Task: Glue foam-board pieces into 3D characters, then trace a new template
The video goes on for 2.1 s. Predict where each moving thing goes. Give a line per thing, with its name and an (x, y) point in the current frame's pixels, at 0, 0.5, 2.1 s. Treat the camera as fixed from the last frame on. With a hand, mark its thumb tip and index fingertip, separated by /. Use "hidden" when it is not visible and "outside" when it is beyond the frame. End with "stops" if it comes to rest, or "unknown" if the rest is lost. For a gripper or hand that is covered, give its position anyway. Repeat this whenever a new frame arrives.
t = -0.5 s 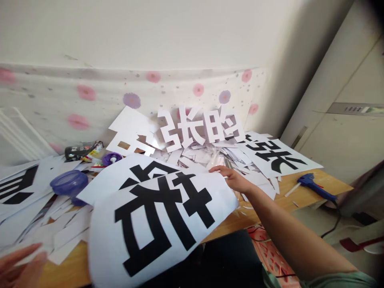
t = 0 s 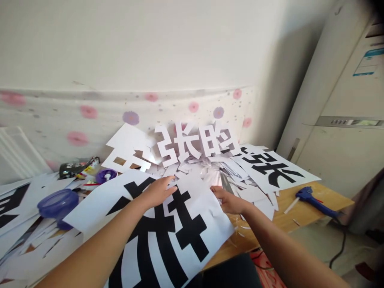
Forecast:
paper template printed with black 若: (161, 234) (162, 231) (152, 258)
left hand: (176, 188)/(176, 179) (178, 172)/(174, 176) (179, 209)/(184, 215)

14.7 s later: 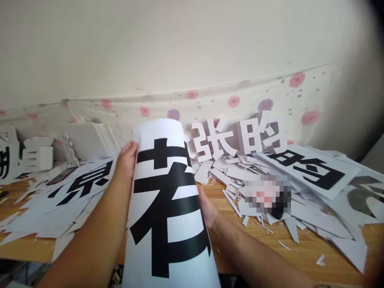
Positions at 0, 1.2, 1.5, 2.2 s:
paper template printed with black 若: (168, 204) (208, 191) (228, 179) (229, 179)
left hand: (138, 140)/(141, 140) (174, 174)/(173, 175) (169, 207)/(169, 194) (150, 229)/(152, 216)
right hand: (198, 184)/(178, 197) (231, 178)/(232, 176) (248, 171)/(250, 170) (244, 172)/(244, 171)

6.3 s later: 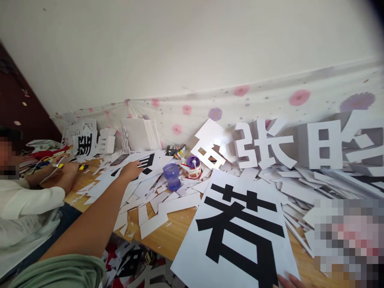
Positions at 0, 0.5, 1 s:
paper template printed with black 若: hidden (236, 227) (243, 232)
left hand: (143, 166)/(140, 163) (149, 131)/(141, 129) (178, 192)/(177, 185)

